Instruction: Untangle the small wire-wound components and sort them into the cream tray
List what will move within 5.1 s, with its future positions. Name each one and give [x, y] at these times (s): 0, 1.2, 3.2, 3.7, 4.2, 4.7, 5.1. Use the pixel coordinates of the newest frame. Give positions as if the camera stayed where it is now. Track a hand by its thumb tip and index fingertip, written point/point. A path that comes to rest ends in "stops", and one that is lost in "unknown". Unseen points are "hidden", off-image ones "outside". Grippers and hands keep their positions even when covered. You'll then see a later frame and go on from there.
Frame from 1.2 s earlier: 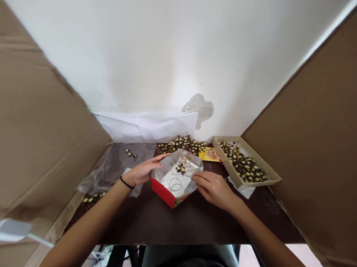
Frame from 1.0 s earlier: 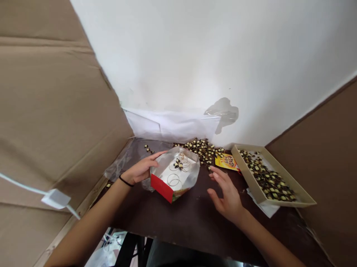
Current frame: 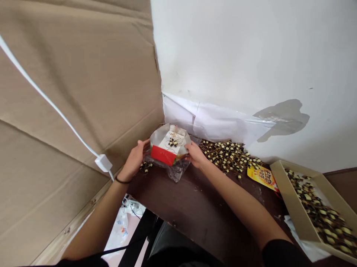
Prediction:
red and white plastic pouch: [169, 145] [183, 167] [145, 160] stops
handful of small yellow and black components: [146, 168] [136, 157] [309, 179] hidden hidden hidden hidden
tangled yellow and black wire-wound components: hidden hidden hidden [227, 171] [232, 173] [234, 177] [234, 175]
left hand: [143, 141]/[154, 143] [143, 154]/[145, 159] [323, 185]/[327, 183] [226, 159]/[227, 164] [233, 169]/[232, 174] [236, 178]/[238, 173] [235, 174]/[237, 171]
right hand: [183, 145]/[182, 141] [191, 155]/[189, 155] [233, 174]/[230, 171] [241, 170]/[245, 171] [240, 176]/[240, 171] [232, 178]/[233, 177] [235, 179]/[234, 176]

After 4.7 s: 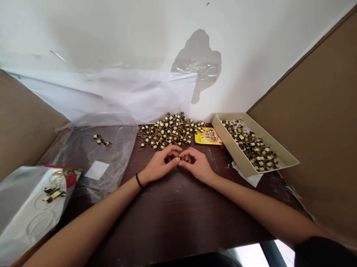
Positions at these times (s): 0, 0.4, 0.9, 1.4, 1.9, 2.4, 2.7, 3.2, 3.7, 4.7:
right hand: [178, 161]/[179, 159] [180, 161]/[180, 157] [181, 156]/[184, 158] [183, 153]/[180, 155] [183, 158]/[181, 156] [183, 154]/[185, 156] [182, 155]/[185, 158] [180, 160]/[183, 162] [181, 158]/[184, 161] [182, 157]/[185, 159]

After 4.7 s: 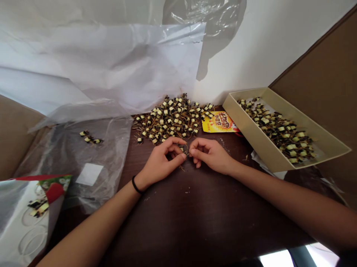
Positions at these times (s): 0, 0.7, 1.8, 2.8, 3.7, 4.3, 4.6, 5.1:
right hand: [187, 153]/[191, 154] [187, 153]/[191, 156] [185, 157]/[191, 156] [187, 154]/[192, 156] [194, 146]/[193, 146] [189, 151]/[190, 153] [190, 150]/[192, 153] [188, 152]/[189, 155]

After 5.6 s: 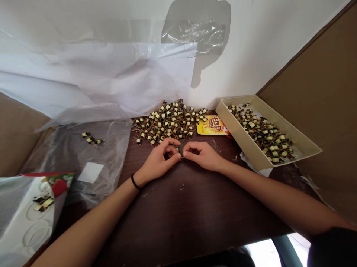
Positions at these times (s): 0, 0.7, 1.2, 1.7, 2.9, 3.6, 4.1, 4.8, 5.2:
left hand: [181, 155]/[180, 145] [182, 155]/[179, 147] [183, 156]/[176, 151] [183, 158]/[176, 153] [184, 158]/[182, 138] [184, 159]/[183, 139] [185, 159]/[184, 144] [182, 150]/[177, 137] [176, 147]/[177, 146]
right hand: [182, 154]/[183, 157] [183, 151]/[185, 156] [183, 150]/[186, 156] [183, 152]/[185, 158] [185, 142]/[183, 141] [181, 156]/[180, 152] [180, 157]/[179, 153] [180, 153]/[178, 148] [179, 154]/[178, 150]

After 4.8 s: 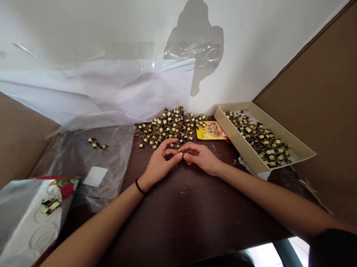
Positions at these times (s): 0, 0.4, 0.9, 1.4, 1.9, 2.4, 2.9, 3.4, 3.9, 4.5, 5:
left hand: [183, 154]/[178, 142] [177, 152]/[178, 150] [178, 156]/[179, 163] [179, 159]/[180, 166] [182, 160]/[183, 165] [175, 149]/[174, 147] [182, 156]/[177, 145] [178, 153]/[175, 145] [180, 155]/[177, 148] [178, 153]/[177, 148] [177, 151]/[178, 147]
right hand: [181, 157]/[179, 152] [180, 159]/[179, 155] [181, 157]/[180, 153] [179, 157]/[180, 154] [180, 157]/[178, 153] [181, 155]/[178, 151] [182, 155]/[177, 151] [180, 158]/[178, 143] [184, 155]/[180, 155] [182, 156]/[180, 160] [182, 156]/[182, 160]

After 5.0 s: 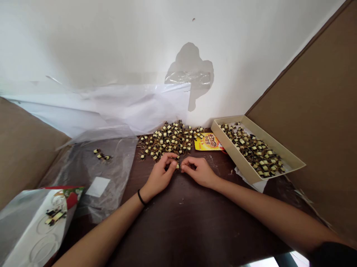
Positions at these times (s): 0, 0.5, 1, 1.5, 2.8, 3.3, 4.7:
left hand: [177, 162]/[178, 158] [179, 166]/[178, 158] [179, 167]/[179, 160] [181, 170]/[179, 164] [182, 171]/[178, 165] [183, 174]/[181, 163] [182, 171]/[182, 158]

